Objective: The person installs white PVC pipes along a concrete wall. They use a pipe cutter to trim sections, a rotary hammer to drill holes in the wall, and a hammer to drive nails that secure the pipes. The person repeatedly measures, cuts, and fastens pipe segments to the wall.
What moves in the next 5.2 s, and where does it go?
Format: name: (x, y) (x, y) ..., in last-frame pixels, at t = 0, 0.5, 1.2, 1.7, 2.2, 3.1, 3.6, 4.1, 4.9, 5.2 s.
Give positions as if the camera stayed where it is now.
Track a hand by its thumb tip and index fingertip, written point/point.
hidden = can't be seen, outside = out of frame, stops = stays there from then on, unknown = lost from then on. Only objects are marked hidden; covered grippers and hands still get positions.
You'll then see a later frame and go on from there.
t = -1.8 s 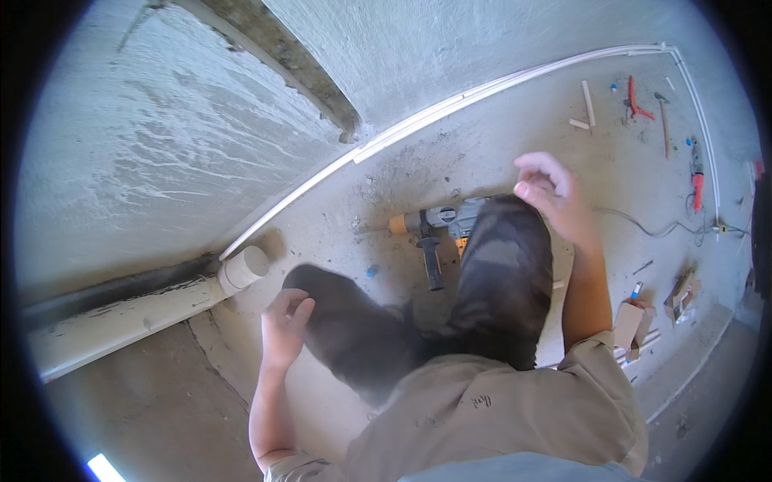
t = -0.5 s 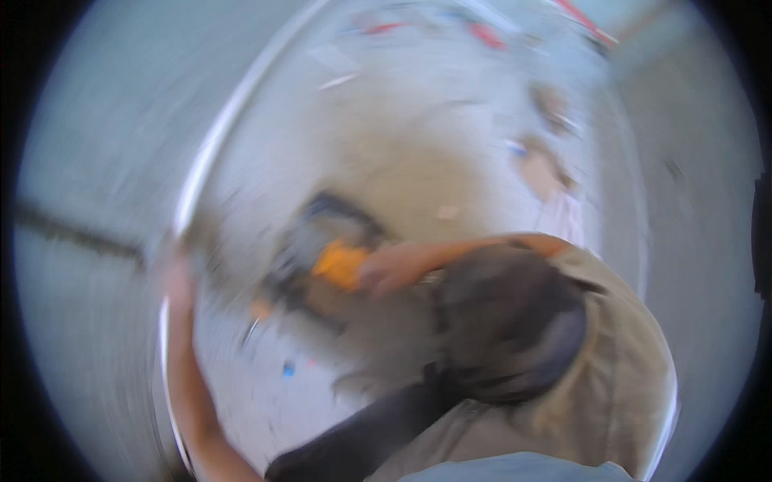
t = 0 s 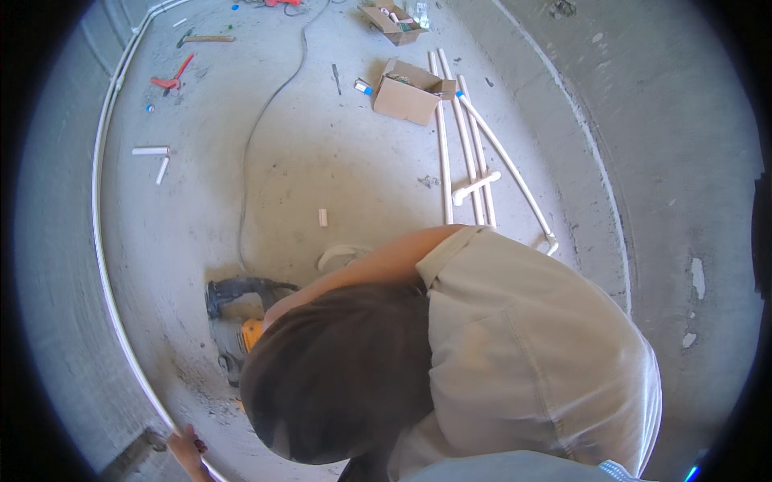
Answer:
white pipe assembly with tee fitting and blue caps: (549, 242) (549, 242) (577, 215) outside (92, 425) (197, 462) (165, 438) (159, 423) stops
left hand: (188, 424)/(192, 436) (165, 424)/(158, 440) (167, 419)/(167, 431) (146, 312)/(136, 293) (196, 383)/(130, 370) (347, 441)/(328, 437) outside (218, 478)/outside (220, 480)/(193, 469) (217, 479)/(192, 470)
right hand: (279, 346)/(275, 346) (499, 196)/(487, 184) (532, 126)/(542, 125) unknown

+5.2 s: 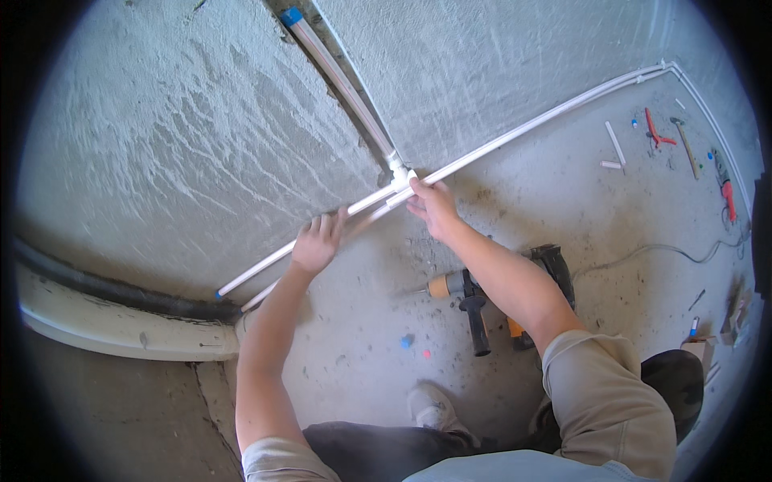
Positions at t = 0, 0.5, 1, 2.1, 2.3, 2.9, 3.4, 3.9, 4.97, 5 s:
red pipe cutter: (654, 135) (654, 135) (654, 135) (654, 135) (654, 135) (654, 135) (654, 135) (651, 146) (500, 209) (499, 213)
left hand: (330, 234)/(341, 207) (327, 234)/(340, 207) (327, 236)/(341, 208) (310, 233)/(325, 208) (318, 225)/(328, 204) (327, 237)/(331, 215) (283, 327)/(265, 310) (292, 362)/(271, 345) (527, 274)/(516, 250) (522, 295)/(514, 270)
right hand: (413, 180)/(414, 183) (420, 180)/(416, 179) (418, 189)/(417, 180) (486, 231)/(494, 234) (604, 202)/(604, 198) (668, 298)/(666, 298) (647, 147)/(652, 142) (657, 160)/(656, 153) (496, 229)/(489, 223) (493, 229)/(484, 234)

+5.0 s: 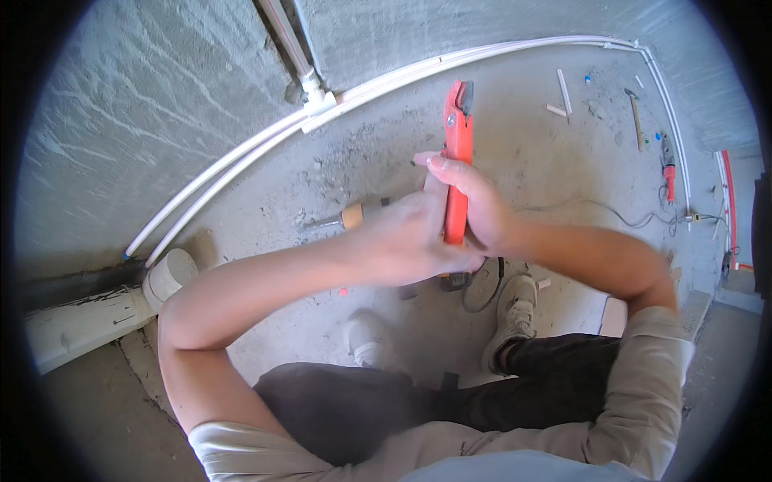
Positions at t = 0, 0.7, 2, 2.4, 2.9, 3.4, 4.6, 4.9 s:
red pipe cutter: (458, 147) (408, 95) (368, 155) (359, 154) (360, 153) (355, 147) (369, 99) (370, 100)
long white pipe: (482, 51) (482, 51) (467, 61) (463, 66) (459, 66) (424, 79) (462, 57) (458, 60)
left hand: (467, 245)/(455, 212) (274, 137)/(298, 105) (309, 129)/(302, 114) (310, 129)/(303, 114) (305, 122)/(299, 114) (302, 112)/(296, 101) (305, 114)/(299, 102) (309, 110)/(305, 99)
right hand: (437, 162)/(419, 165) (360, 92)/(373, 89) (353, 178)/(374, 186) (339, 172)/(365, 177) (335, 171)/(356, 172) (331, 168)/(359, 174) (340, 104)/(348, 95) (339, 105)/(347, 95)

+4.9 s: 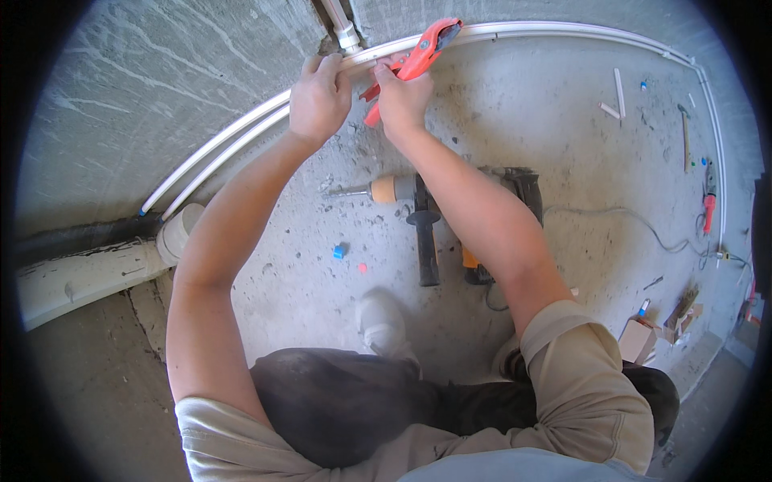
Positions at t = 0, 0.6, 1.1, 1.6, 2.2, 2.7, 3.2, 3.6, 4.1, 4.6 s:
red pipe cutter: (414, 65) (417, 61) (413, 64) (415, 64) (380, 111) (412, 86) (389, 125) (388, 118) (384, 116) (377, 117)
long white pipe: (519, 27) (519, 28) (511, 27) (383, 43) (379, 49) (376, 55) (410, 49) (390, 54) (396, 52) (433, 43)
left hand: (346, 70)/(342, 58) (353, 64)/(345, 53) (359, 63)/(345, 55) (366, 58)/(343, 58) (369, 63)/(345, 64) (364, 54)/(341, 54) (368, 76)/(355, 76) (367, 77)/(356, 74) (360, 87)/(350, 78) (406, 108)/(350, 103)
right hand: (379, 68)/(389, 59) (379, 65)/(393, 57) (376, 67)/(390, 56) (378, 67)/(389, 55) (378, 60)/(381, 58) (382, 100)/(393, 97) (372, 148)/(389, 130) (368, 140)/(385, 121) (366, 137)/(383, 123) (365, 139)/(378, 113)

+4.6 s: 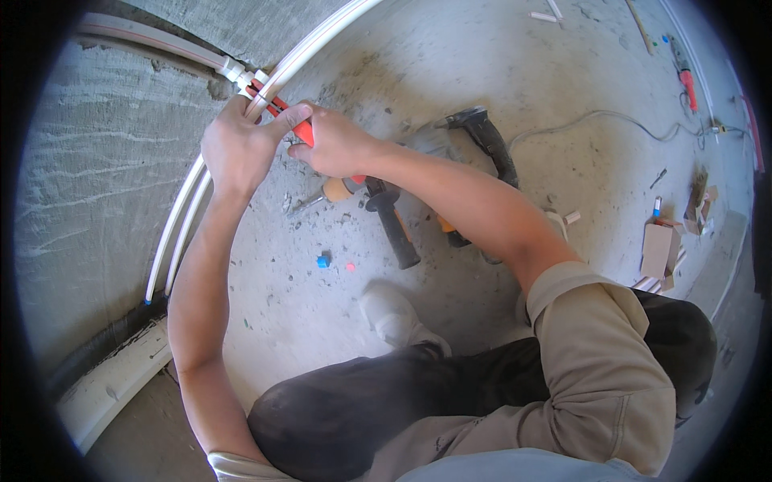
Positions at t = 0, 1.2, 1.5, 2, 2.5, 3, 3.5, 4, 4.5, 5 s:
red pipe cutter: (297, 125) (355, 147) (581, 155) (594, 226) (590, 232) stops
red-handled pipe welding tool: (686, 80) (686, 80) (686, 80) (686, 80) (686, 80) (677, 79) (663, 66) (562, 78) (529, 88) (535, 79)
long white pipe: (332, 27) outside outside outside outside outside outside outside outside outside
small white pipe offcut: hidden (269, 151) (283, 281) stops
left hand: (308, 108)/(258, 128) (284, 153)/(267, 155) (288, 121)/(286, 86) (247, 100)/(241, 89) (181, 83)/(159, 97) (82, 154)/(67, 178) (93, 139)/(75, 169) (234, 122)/(216, 138) (252, 125)/(238, 126) (256, 126)/(244, 121)
right hand: (291, 153)/(295, 122) (389, 175)/(407, 156) (596, 180)/(601, 160) (595, 228)/(613, 206) (675, 101)/(684, 110) (674, 97)/(674, 100) (650, 81)/(649, 81) (585, 126)/(572, 115) (560, 122)/(546, 109) (548, 16)/(549, 14)

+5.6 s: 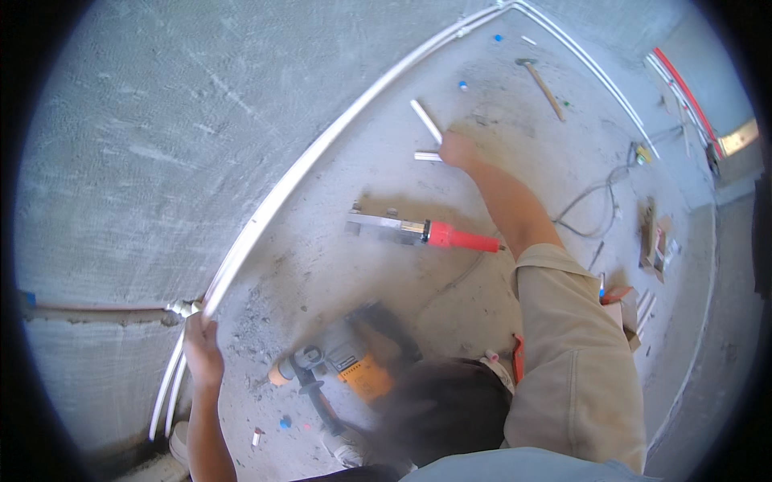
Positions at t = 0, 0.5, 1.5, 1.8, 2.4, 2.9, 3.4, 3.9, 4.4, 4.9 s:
red-handled pipe welding tool: (438, 234) (438, 234) (438, 234) (438, 234) (438, 234) (438, 234) (438, 234) (438, 234) (448, 224) (537, 154)
orange and grey rotary hammer: (350, 358) (350, 358) (350, 358) (350, 358) (350, 358) (350, 358) (350, 359) (338, 381) (330, 361) (336, 358)
short white pipe piece: (427, 123) (335, 146) (197, 239) (199, 237) (302, 325) (529, 330) (545, 328) stops
long white pipe: (326, 139) (318, 161) (311, 153) (309, 157) (299, 142) stops
left hand: (209, 325)/(205, 321) (217, 321)/(218, 313) (204, 305)/(198, 299) (210, 303)/(204, 299) (201, 299)/(195, 294) (199, 284)/(194, 287) (285, 386)/(269, 392) (309, 396)/(307, 397) (287, 383)/(288, 383) (321, 390)/(310, 386)
right hand: (437, 149)/(444, 146) (296, 163)/(308, 166) (207, 254)/(219, 237) (205, 251)/(221, 232) (340, 321)/(333, 305) (527, 336)/(532, 317) (355, 322)/(362, 313) (410, 341)/(410, 327) (461, 240)/(458, 231) (535, 172)/(537, 171)

